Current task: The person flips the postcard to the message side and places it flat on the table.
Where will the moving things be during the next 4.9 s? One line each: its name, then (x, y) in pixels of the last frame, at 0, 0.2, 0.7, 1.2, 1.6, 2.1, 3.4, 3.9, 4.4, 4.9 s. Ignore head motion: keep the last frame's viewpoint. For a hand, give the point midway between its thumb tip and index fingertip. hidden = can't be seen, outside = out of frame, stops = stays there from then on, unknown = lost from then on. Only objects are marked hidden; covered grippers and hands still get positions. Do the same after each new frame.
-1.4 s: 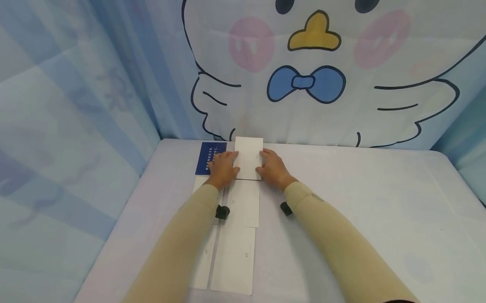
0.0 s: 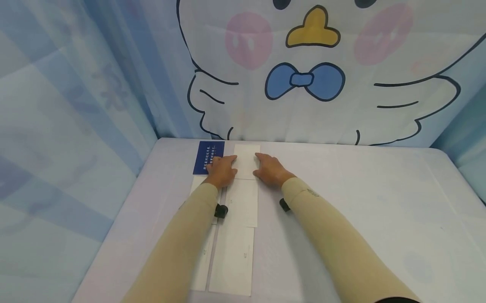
left hand: (238, 163) (239, 163) (222, 160) (205, 164) (208, 165) (212, 165) (202, 155) (200, 151) (199, 146) (205, 150)
right hand: (257, 162) (257, 163) (254, 161) (233, 165) (225, 166) (224, 166) (226, 155) (228, 151) stops

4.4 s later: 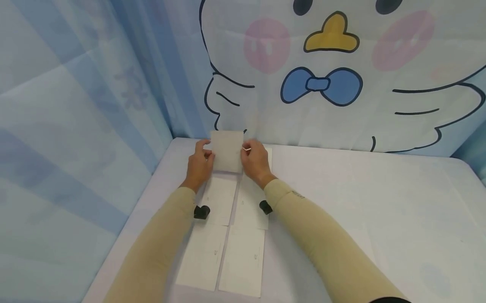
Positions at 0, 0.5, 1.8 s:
left hand: (214, 147) (219, 151) (221, 162)
right hand: (244, 149) (243, 152) (241, 164)

